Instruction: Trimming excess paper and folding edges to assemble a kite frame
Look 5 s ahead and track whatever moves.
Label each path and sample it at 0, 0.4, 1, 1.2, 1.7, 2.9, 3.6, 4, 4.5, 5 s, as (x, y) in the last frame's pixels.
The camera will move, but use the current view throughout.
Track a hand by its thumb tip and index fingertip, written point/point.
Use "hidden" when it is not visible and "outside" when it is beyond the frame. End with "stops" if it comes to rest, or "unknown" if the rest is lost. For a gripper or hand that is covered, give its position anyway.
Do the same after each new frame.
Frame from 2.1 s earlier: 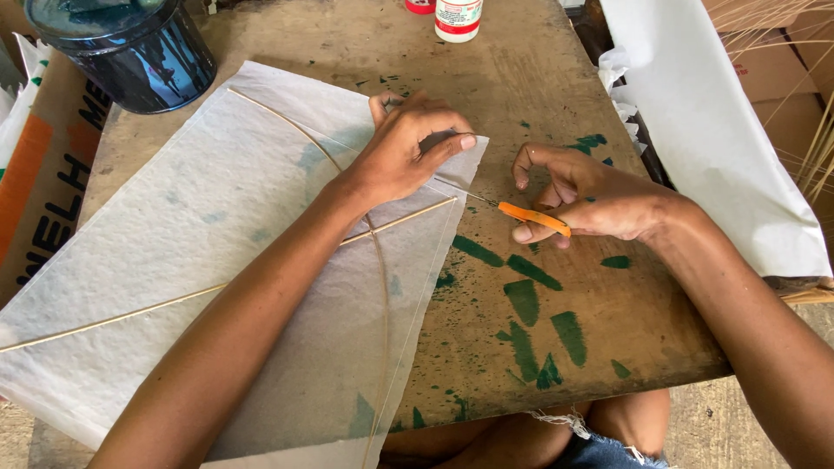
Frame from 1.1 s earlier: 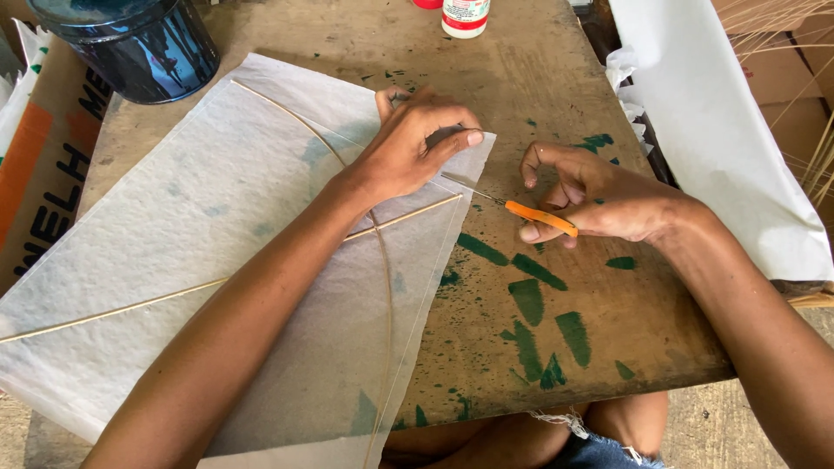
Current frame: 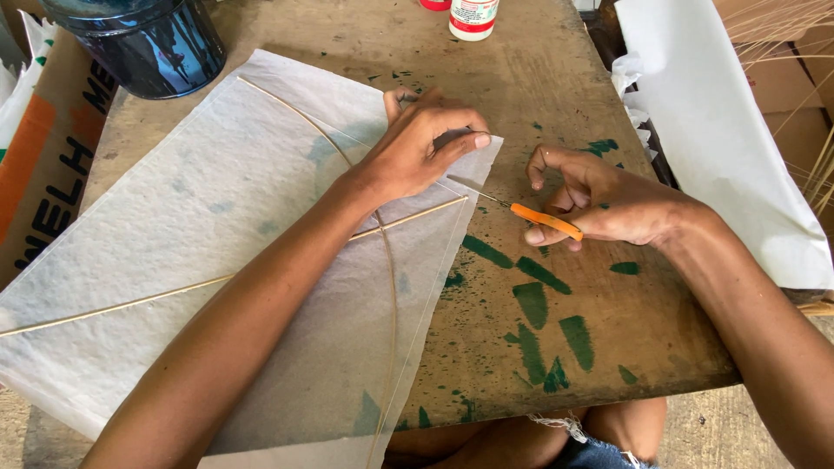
orange-handled scissors: (520, 210) (520, 210) (517, 209) (516, 209) (515, 208) (507, 203) (502, 200) (500, 199) stops
right hand: (530, 244)/(538, 199) (528, 245)/(538, 202) (526, 241)/(536, 198) (524, 243)/(530, 201) (522, 239)/(535, 197) (516, 234)/(528, 192) (510, 232)/(522, 187) (507, 231)/(512, 184) (507, 231)/(510, 183) (502, 227)/(505, 181)

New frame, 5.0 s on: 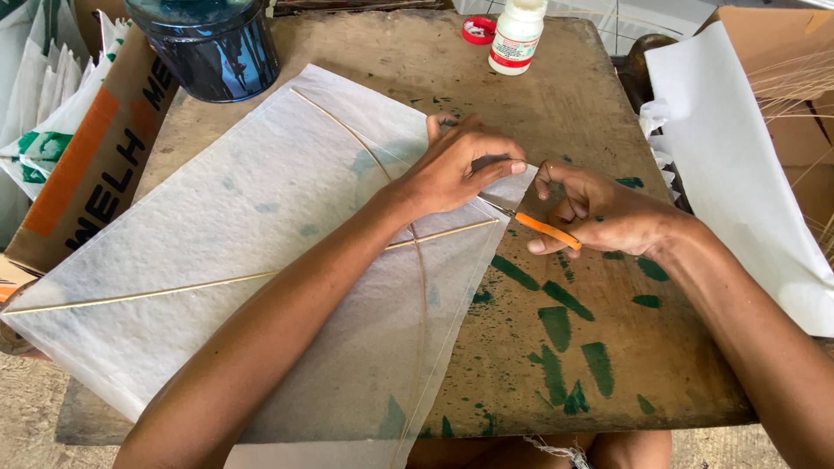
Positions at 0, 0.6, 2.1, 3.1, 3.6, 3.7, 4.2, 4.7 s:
left hand: (522, 170)/(517, 170) (477, 133)/(475, 148) (465, 147)/(465, 154) stops
right hand: (530, 250)/(534, 207) (532, 252)/(539, 204) (531, 250)/(539, 206) (530, 250)/(530, 205) (529, 240)/(527, 156) (524, 238)/(501, 181) (525, 239)/(519, 154) (524, 241)/(510, 189)

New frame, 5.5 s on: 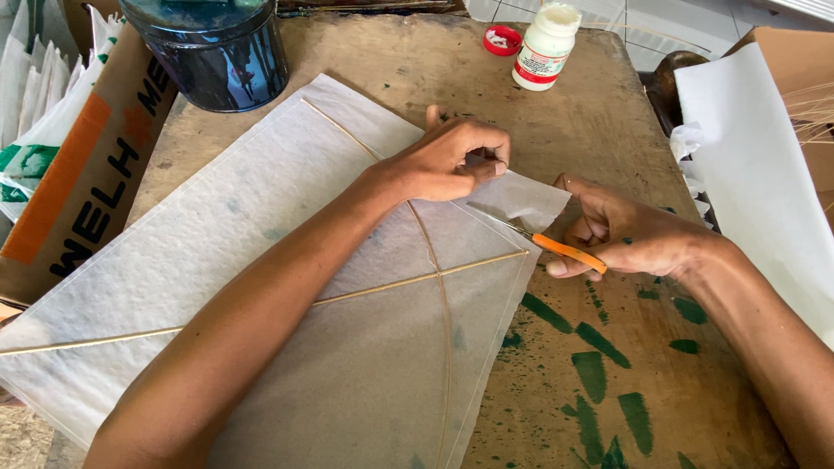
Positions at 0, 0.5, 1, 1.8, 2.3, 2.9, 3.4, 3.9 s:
orange-handled scissors: (541, 241) (539, 240) (535, 238) (531, 236) (527, 234) (524, 231) stops
right hand: (550, 276)/(529, 219) (546, 276)/(541, 229) (541, 273)/(552, 229) (538, 269)/(534, 226) (534, 270)/(528, 224) (530, 264)/(534, 223) (532, 263)/(528, 214) (534, 264)/(530, 216)

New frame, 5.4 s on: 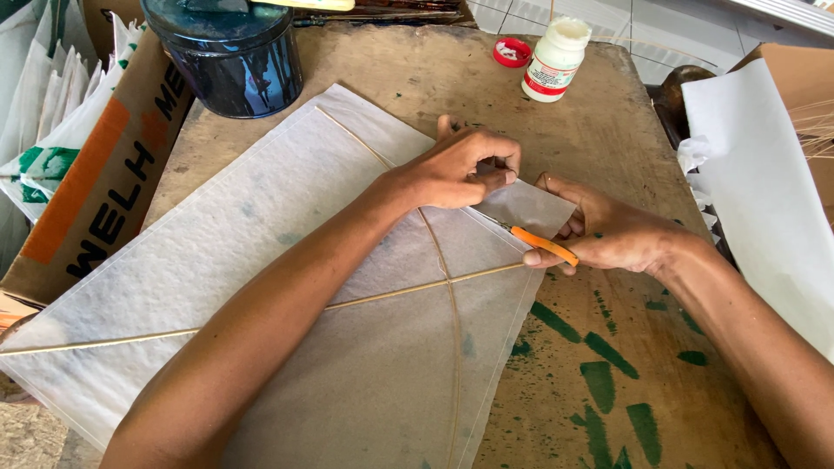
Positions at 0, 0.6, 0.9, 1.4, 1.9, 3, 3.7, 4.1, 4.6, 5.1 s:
orange-handled scissors: (520, 233) (515, 230) (514, 230) (542, 249) (594, 266) (534, 221) (565, 217) (587, 245) (571, 243) (551, 235)
white paper kite with bamboo frame: (313, 297) (312, 298) (312, 299) (317, 296) (326, 291) (325, 291) (362, 320) (357, 328) (365, 333) (366, 330)
left hand: (509, 179)/(509, 184) (511, 177)/(506, 183) (511, 174)/(512, 183) (494, 153)/(504, 173) (498, 184)/(491, 186) (482, 182)/(491, 168) (458, 165)/(461, 168) (483, 169)/(488, 175) (490, 169)/(489, 180) (496, 168)/(490, 178)
right hand: (529, 269)/(529, 218) (531, 264)/(534, 215) (520, 263)/(520, 209) (545, 280)/(542, 224) (603, 308)/(604, 246) (558, 257)/(569, 190) (579, 260)/(587, 185) (601, 279)/(592, 236) (585, 271)/(582, 233) (562, 262)/(568, 225)

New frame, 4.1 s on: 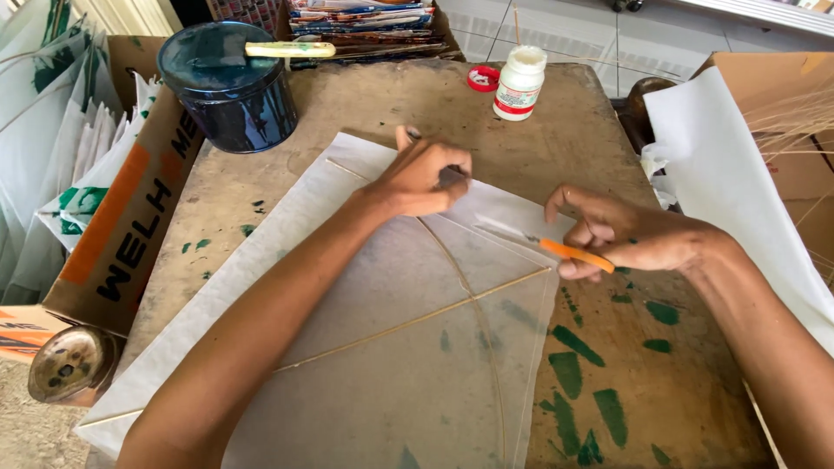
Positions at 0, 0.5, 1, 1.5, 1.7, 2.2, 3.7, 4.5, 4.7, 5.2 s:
orange-handled scissors: (549, 245) (538, 245) (520, 238) (512, 234) (511, 235) (511, 235) (507, 235) stops
right hand: (562, 275)/(554, 236) (550, 269)/(549, 235) (530, 262)/(535, 228) (523, 257)/(530, 222) (522, 258)/(531, 223) (520, 259)/(531, 224) (515, 259)/(527, 224) (513, 260)/(529, 221) stops

